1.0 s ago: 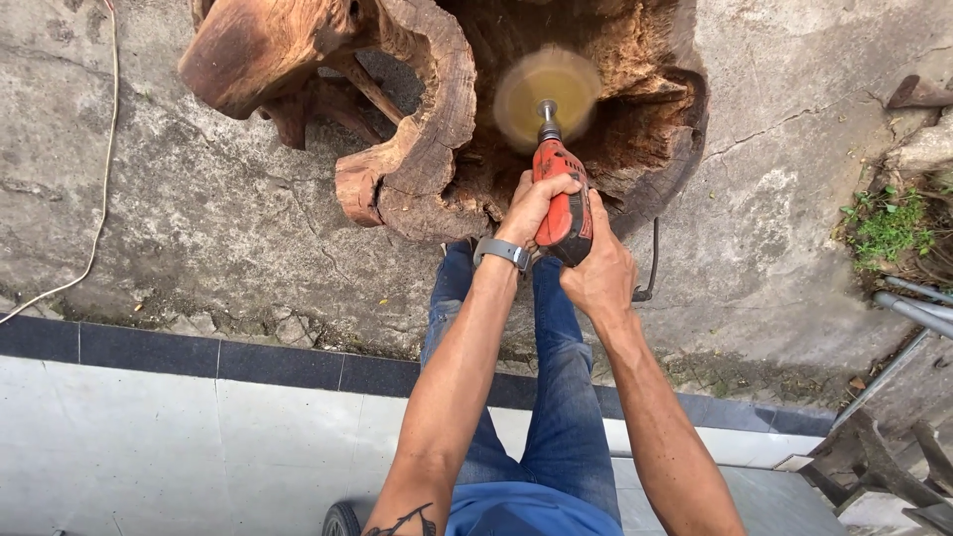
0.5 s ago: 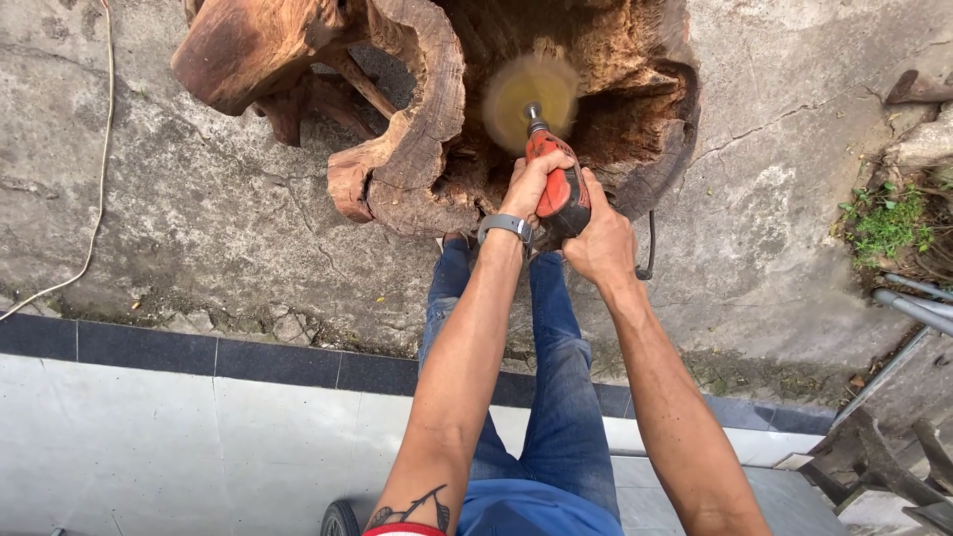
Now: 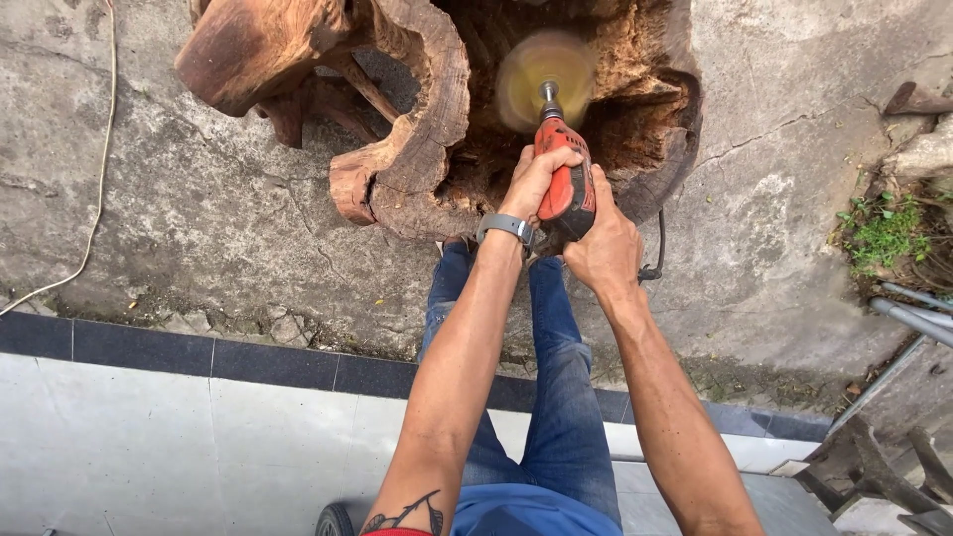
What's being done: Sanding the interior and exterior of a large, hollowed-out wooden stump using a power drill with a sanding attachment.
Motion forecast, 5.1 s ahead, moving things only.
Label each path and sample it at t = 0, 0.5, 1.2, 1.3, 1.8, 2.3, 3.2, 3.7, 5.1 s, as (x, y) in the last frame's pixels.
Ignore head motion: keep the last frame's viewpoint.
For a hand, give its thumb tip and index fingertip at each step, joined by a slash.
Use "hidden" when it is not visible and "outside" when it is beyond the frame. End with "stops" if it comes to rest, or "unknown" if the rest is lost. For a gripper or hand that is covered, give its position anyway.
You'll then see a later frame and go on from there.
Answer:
red power drill with sanding wheel: (558, 152) (562, 181) (581, 203) (587, 194) (563, 241) (565, 228) (555, 237) (533, 247) (519, 270)
left hand: (588, 157)/(567, 151) (589, 189)/(566, 179) (610, 204)/(591, 203) (614, 198)/(594, 196) (587, 261)/(571, 239) (582, 260)/(555, 213) (574, 289)/(538, 225) (549, 285)/(522, 235) (527, 313)/(509, 254)
right hand: (575, 241)/(595, 168) (584, 267)/(598, 195) (621, 289)/(618, 213) (634, 276)/(626, 202) (590, 318)/(596, 256) (568, 307)/(596, 249) (550, 328)/(575, 268) (533, 326)/(557, 265) (507, 338)/(538, 295)

